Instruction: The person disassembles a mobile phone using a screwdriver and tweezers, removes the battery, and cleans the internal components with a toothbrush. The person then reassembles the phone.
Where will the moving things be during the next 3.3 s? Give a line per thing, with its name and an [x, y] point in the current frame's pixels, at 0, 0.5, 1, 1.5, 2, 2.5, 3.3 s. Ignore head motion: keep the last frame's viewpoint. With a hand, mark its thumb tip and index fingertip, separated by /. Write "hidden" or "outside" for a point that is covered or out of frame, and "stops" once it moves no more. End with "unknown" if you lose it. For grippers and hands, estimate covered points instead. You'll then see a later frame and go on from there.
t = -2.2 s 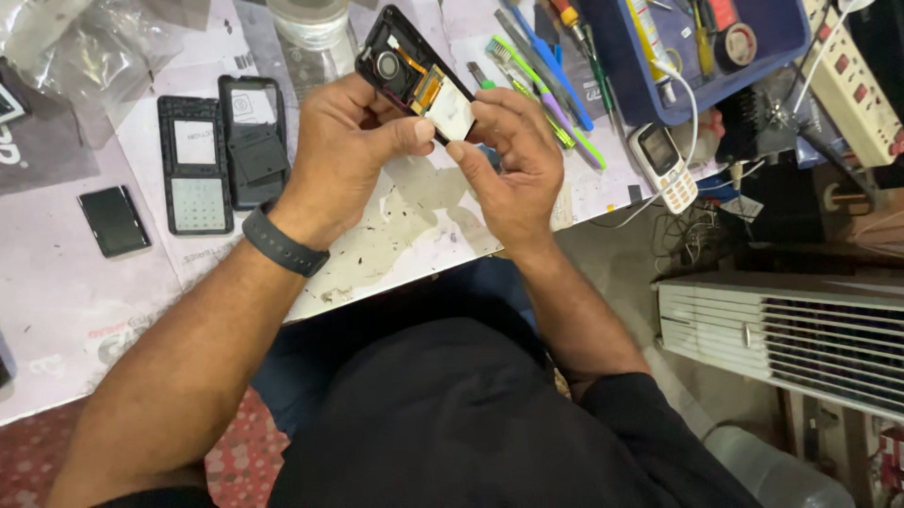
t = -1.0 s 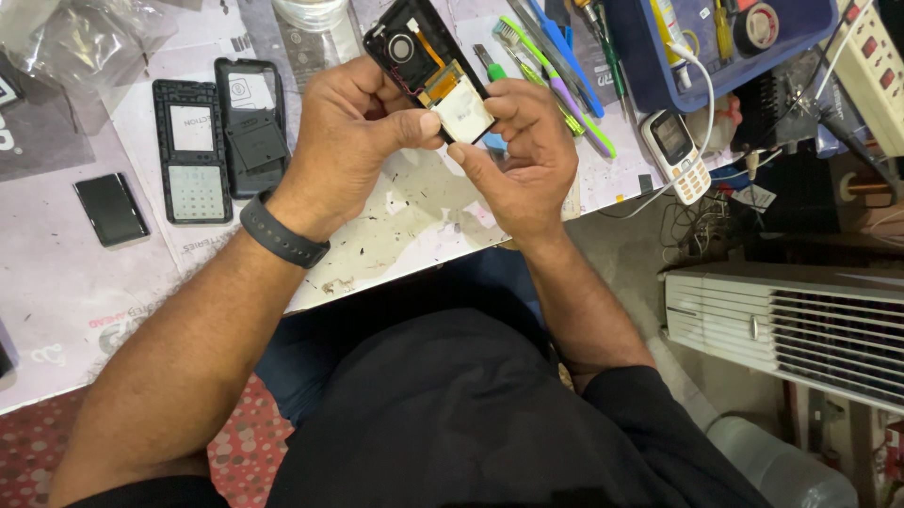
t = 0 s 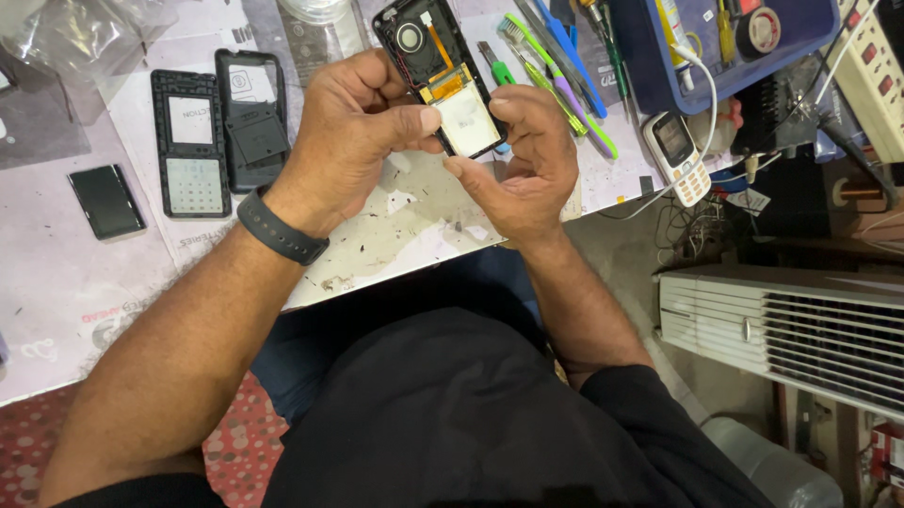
opened black phone body with orange flex cable: [439, 78] [435, 75] [441, 73] [445, 83] [451, 98] [429, 114] [408, 135]
left hand: [434, 113]/[436, 82] [448, 125]/[436, 86] [444, 115]/[422, 100] [440, 112]/[433, 96] [444, 123]/[439, 104] [417, 84]/[423, 96] [409, 99]/[396, 76]
right hand: [451, 163]/[498, 107] [457, 147]/[492, 98] [458, 154]/[493, 99] [463, 153]/[495, 101] [490, 125]/[498, 96] [464, 136]/[480, 98] [464, 150]/[470, 138]

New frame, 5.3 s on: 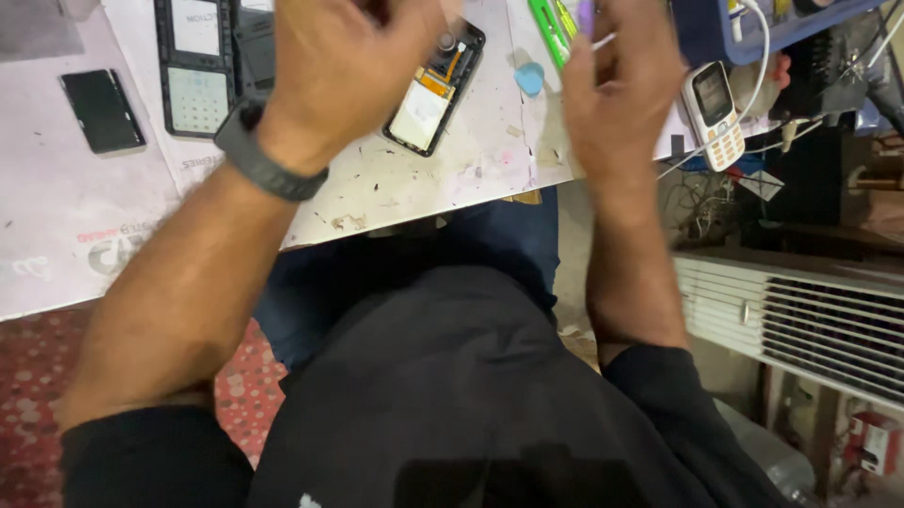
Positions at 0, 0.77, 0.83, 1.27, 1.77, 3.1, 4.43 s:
green and purple toothbrush: [586, 17] [585, 7] [586, 7] outside outside outside outside
left hand: [447, 59]/[425, 88] [367, 330]/[345, 348] [355, 334]/[335, 350] [286, 390]/[273, 412] [236, 405]/[231, 425] outside outside
right hand: [592, 38]/[601, 27] [574, 37]/[601, 1] [573, 36]/outside [568, 26]/outside [560, 25]/outside outside outside

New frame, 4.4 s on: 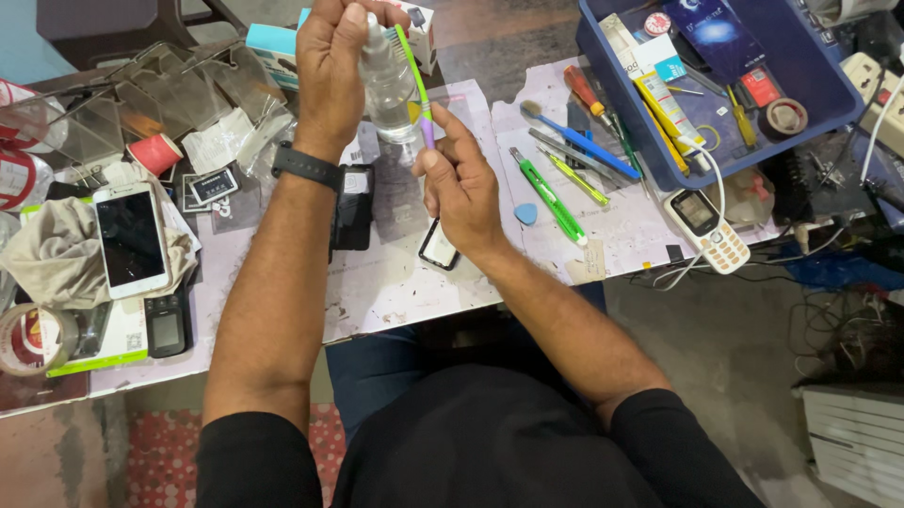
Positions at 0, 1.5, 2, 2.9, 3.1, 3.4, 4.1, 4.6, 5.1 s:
opened black phone body with orange flex cable: [439, 243] [439, 243] [439, 243] [439, 243] [439, 243] [439, 243] [439, 243] [462, 236] [440, 215]
green and purple toothbrush: [425, 120] [440, 124] [426, 118] [426, 117] [428, 114] [429, 113] [455, 122] [542, 242] [524, 255]
left hand: [355, 3]/[383, 16] [355, 18]/[377, 31] [362, 12]/[385, 28] [372, 22]/[388, 30] [365, 20]/[386, 34] [366, 20]/[386, 32] [365, 79]/[359, 64] [474, 239]/[439, 202] [470, 211]/[471, 200]
right hand: [430, 153]/[433, 106] [447, 162]/[450, 118] [432, 153]/[433, 111] [430, 154]/[430, 113] [432, 151]/[432, 109] [431, 150]/[436, 105] [464, 152]/[457, 117] [560, 267]/[543, 239] [544, 281]/[524, 252]

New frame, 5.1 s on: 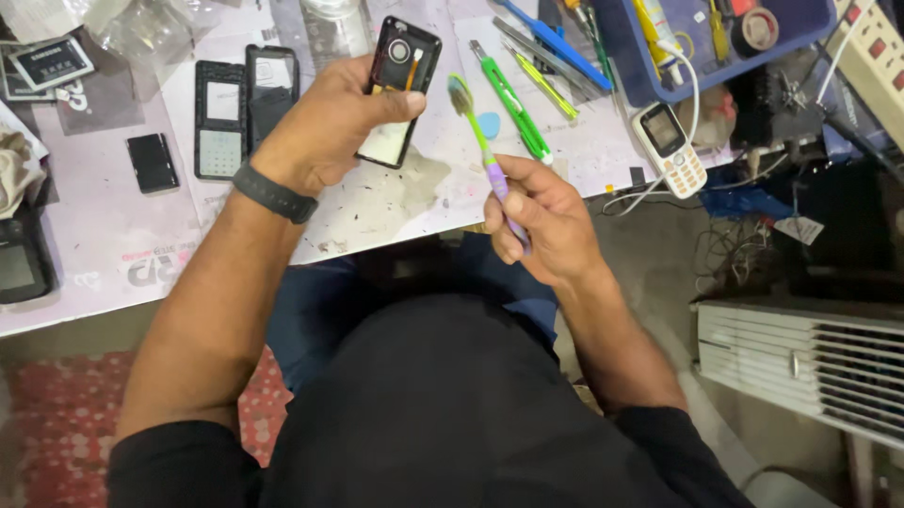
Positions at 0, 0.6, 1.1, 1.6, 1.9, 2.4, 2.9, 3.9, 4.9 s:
opened black phone body with orange flex cable: [397, 92] [394, 73] [414, 87] [418, 91] [418, 92] [417, 89] [427, 93] [429, 93] [422, 95]
green and purple toothbrush: [492, 165] [512, 140] [480, 135] [528, 136] [516, 143] [490, 155] [485, 144] [475, 145] [488, 139]
left hand: [424, 103]/[424, 89] [417, 106]/[424, 64] [431, 126]/[446, 82] [428, 135]/[450, 80] [430, 126]/[451, 82] [443, 126]/[445, 85] [449, 150]/[461, 81] [448, 143]/[454, 85] [447, 137]/[446, 82]
right hand: [516, 197]/[491, 162] [522, 161]/[518, 127] [501, 153]/[486, 127] [543, 154]/[534, 128] [523, 162]/[516, 134] [509, 176]/[495, 145] [515, 160]/[495, 140] [497, 158]/[482, 136] [501, 144]/[489, 126]

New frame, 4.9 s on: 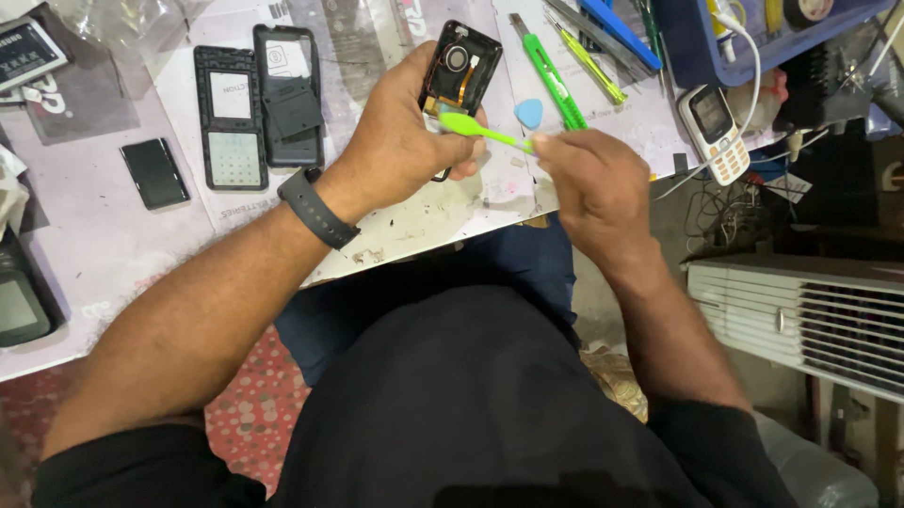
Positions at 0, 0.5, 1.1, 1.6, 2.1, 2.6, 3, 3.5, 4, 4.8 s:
opened black phone body with orange flex cable: [456, 95] [436, 89] [426, 87] [419, 88] [426, 90] [425, 86] [427, 89] [427, 87] [421, 88] [429, 89]
green and purple toothbrush: [528, 145] [506, 102] [470, 113] [476, 108] [471, 117] [472, 118] [476, 116] [473, 113] [479, 103] [475, 114]
left hand: [479, 140]/[479, 74] [470, 125]/[456, 73] [463, 125]/[445, 64] [458, 121]/[438, 65] [463, 125]/[444, 68] [463, 129]/[445, 68] [464, 128]/[445, 77] [467, 125]/[445, 76] [459, 123]/[437, 67] [466, 130]/[445, 60]
right hand: [542, 150]/[533, 134] [513, 101]/[513, 81] [496, 107]/[476, 92] [493, 112]/[474, 96] [495, 117]/[475, 98] [497, 119]/[477, 97] [498, 118]/[481, 98] [507, 117]/[483, 93] [494, 113]/[478, 94] [497, 108]/[484, 90]

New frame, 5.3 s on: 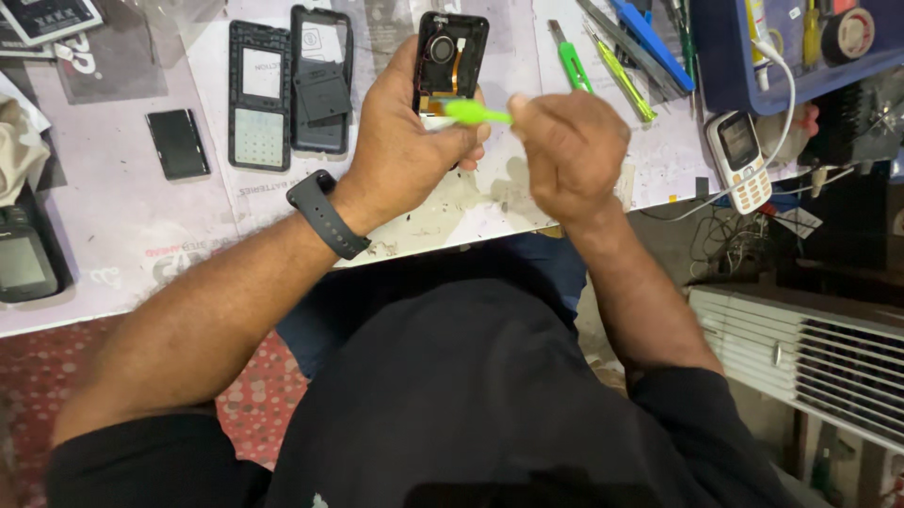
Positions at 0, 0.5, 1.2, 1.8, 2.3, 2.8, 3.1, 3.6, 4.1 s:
left hand: [486, 124]/[466, 70] [482, 127]/[464, 62] [481, 124]/[461, 51] [479, 125]/[463, 54] [480, 125]/[463, 51] [482, 124]/[467, 61] stops

